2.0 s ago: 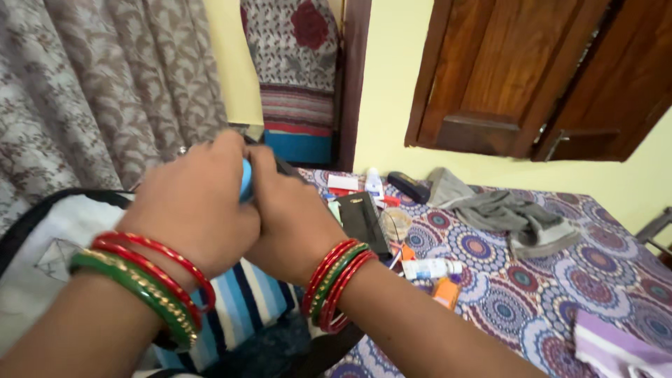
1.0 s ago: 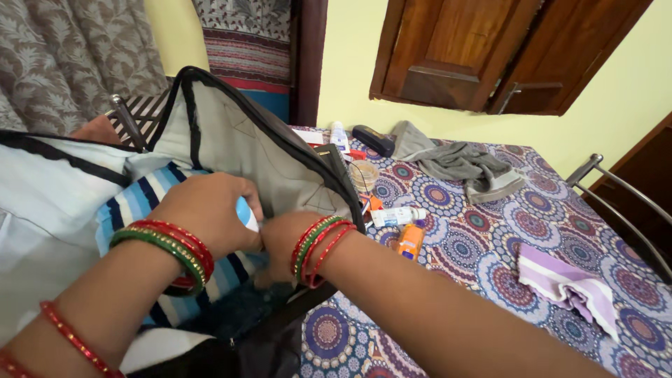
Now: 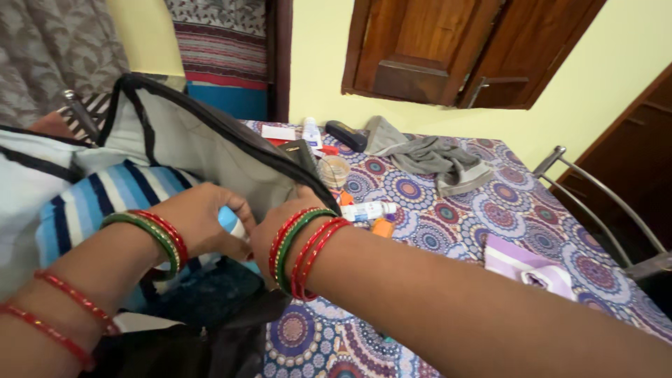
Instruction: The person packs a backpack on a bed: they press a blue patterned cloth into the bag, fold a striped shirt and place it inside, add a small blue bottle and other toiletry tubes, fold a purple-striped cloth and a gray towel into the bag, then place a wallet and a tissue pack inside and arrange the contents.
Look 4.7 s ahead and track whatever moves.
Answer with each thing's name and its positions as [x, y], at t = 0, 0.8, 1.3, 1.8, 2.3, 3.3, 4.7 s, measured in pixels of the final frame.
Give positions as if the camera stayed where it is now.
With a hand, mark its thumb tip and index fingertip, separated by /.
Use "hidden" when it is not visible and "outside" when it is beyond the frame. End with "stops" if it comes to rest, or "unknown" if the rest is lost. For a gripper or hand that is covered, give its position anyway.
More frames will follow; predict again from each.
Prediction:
small blue-capped bottle: [234, 226] hidden hidden [268, 235] hidden hidden hidden
purple and white striped cloth: [527, 269] [527, 269] [527, 269] [527, 269] [527, 269] [527, 269] [508, 282]
black bag with gray lining: [147, 231] [151, 227] [187, 219] [178, 216] [195, 175] hidden hidden
left hand: [250, 262]/[244, 244] [239, 251]/[239, 243] [282, 258]/[279, 256] [254, 202]/[221, 146] [313, 154]/[303, 97] [453, 193]/[446, 152] [477, 280]/[451, 268]
right hand: [284, 282]/[280, 257] [257, 167]/[254, 166] [305, 171]/[302, 171] [279, 177]/[294, 147] [323, 162]/[335, 113] [469, 194]/[474, 155] [493, 290]/[493, 247]

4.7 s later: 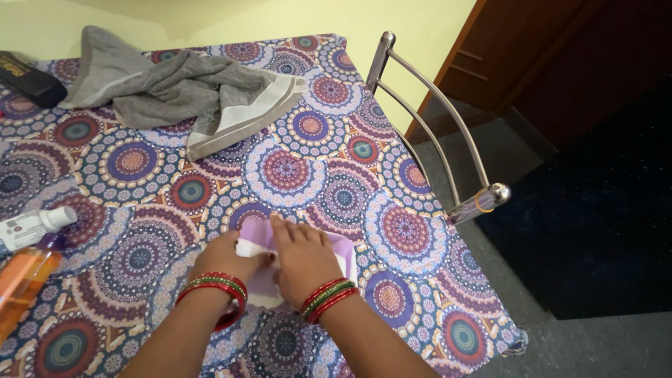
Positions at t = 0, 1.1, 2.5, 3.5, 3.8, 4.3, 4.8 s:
purple and white striped cloth: [294, 260] [166, 301] [147, 314] [152, 311] [148, 313] [119, 309] [189, 276]
left hand: [268, 259]/[244, 245] [108, 295]/[103, 299] [94, 335]/[80, 298] [101, 344]/[74, 290] [95, 348]/[83, 302] [83, 333]/[52, 282] [207, 305]/[223, 262]
right hand: [279, 274]/[277, 212] [249, 242]/[255, 240] [236, 289]/[272, 256] [241, 230]/[256, 231] [252, 216]/[263, 217] [155, 301]/[181, 242] [202, 239]/[201, 242]

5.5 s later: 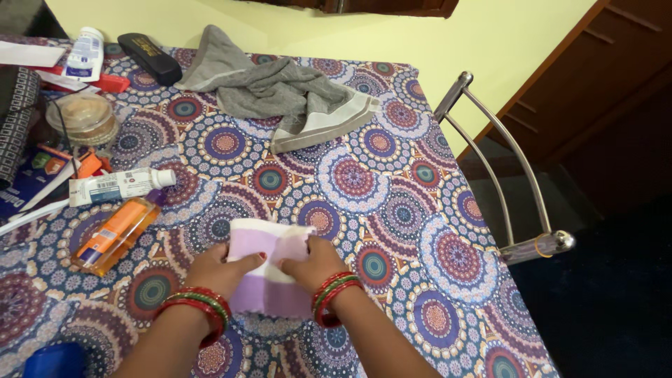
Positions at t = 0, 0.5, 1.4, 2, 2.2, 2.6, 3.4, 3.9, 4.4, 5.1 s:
purple and white striped cloth: [271, 267] [211, 236] hidden outside outside outside outside outside outside outside
left hand: [262, 255]/[248, 253] [181, 222]/[197, 215] unknown
right hand: [282, 265]/[297, 251] [219, 232]/[214, 220] unknown

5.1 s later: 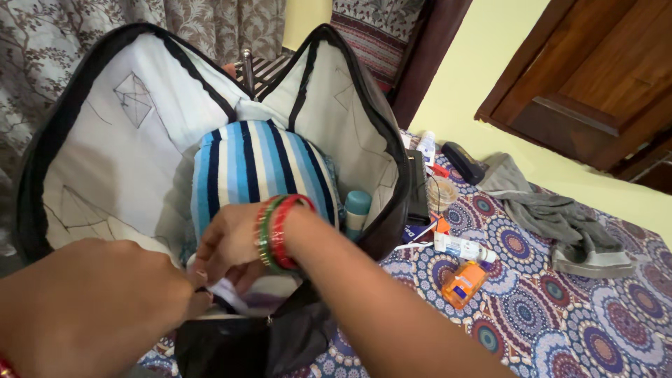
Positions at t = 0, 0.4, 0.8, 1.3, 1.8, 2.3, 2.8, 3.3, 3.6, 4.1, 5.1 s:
purple and white striped cloth: [247, 289] [241, 280] [235, 271] [274, 228] [264, 181] [270, 210] [273, 169] [274, 182] [271, 207] [277, 194] [316, 212]
black bag with gray lining: [220, 200] [224, 200] [239, 184] stops
left hand: [148, 331]/[163, 313] [159, 318]/[175, 312] [213, 290]/[193, 276] [255, 275]/[270, 228] [235, 131]/[244, 145] [253, 203]/[257, 195] [249, 175]/[230, 145] [271, 184]/[272, 133] [270, 205]/[279, 177] [274, 196]/[280, 157] [444, 203]/[452, 110]
right hand: [207, 279]/[202, 276] [201, 281]/[206, 276] [259, 296]/[269, 282] [281, 177]/[282, 201] [282, 165]/[274, 162] [286, 188]/[285, 176] [298, 167]/[301, 164] [287, 174]/[298, 133] [276, 202]/[287, 170] [280, 194]/[306, 161] [489, 221]/[506, 134]

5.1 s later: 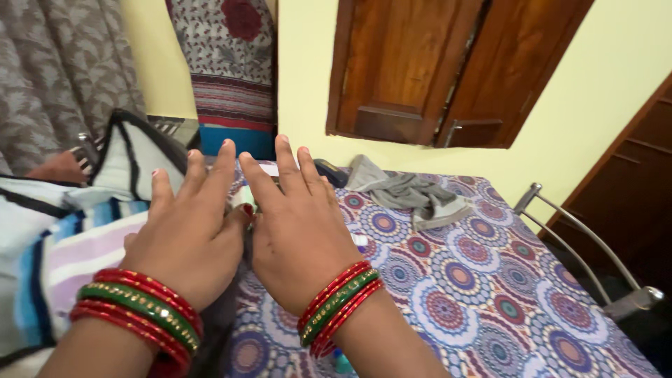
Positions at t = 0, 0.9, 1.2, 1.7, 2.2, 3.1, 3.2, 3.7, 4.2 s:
gray towel: [407, 193] [407, 193] [407, 193] [407, 193] [407, 193] [427, 187] [433, 185] [471, 176] [511, 217]
left hand: [242, 216]/[226, 146] [388, 208]/[372, 163] [399, 203]/[387, 161] [420, 214]/[409, 182] [414, 237]/[405, 210] [443, 172]/[437, 171] [454, 159]/[442, 160] [469, 115]/[456, 113] [533, 128]/[507, 121]
right hand: [263, 218]/[248, 154] [397, 208]/[401, 166] [406, 210]/[415, 164] [429, 217]/[434, 181] [422, 239]/[427, 206] [458, 187]/[462, 171] [456, 185]/[457, 184] [526, 120]/[524, 116] [539, 153]/[536, 147]

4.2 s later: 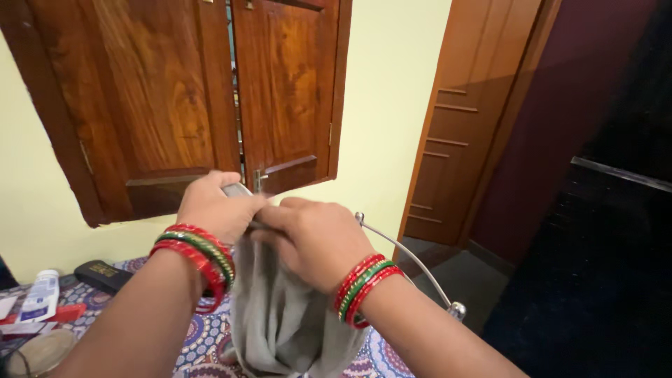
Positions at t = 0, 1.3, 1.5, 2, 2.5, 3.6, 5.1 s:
gray towel: [289, 299] [346, 224] [331, 205] [327, 192] [327, 198] [314, 355] outside
left hand: [271, 194]/[256, 185] [299, 167]/[268, 164] [284, 129]/[262, 126] [249, 73]/[244, 95] [287, 126]/[256, 126] outside outside
right hand: [260, 236]/[264, 225] [352, 146]/[355, 137] [352, 147]/[363, 133] [360, 97]/[388, 105] [365, 130]/[358, 114] outside outside

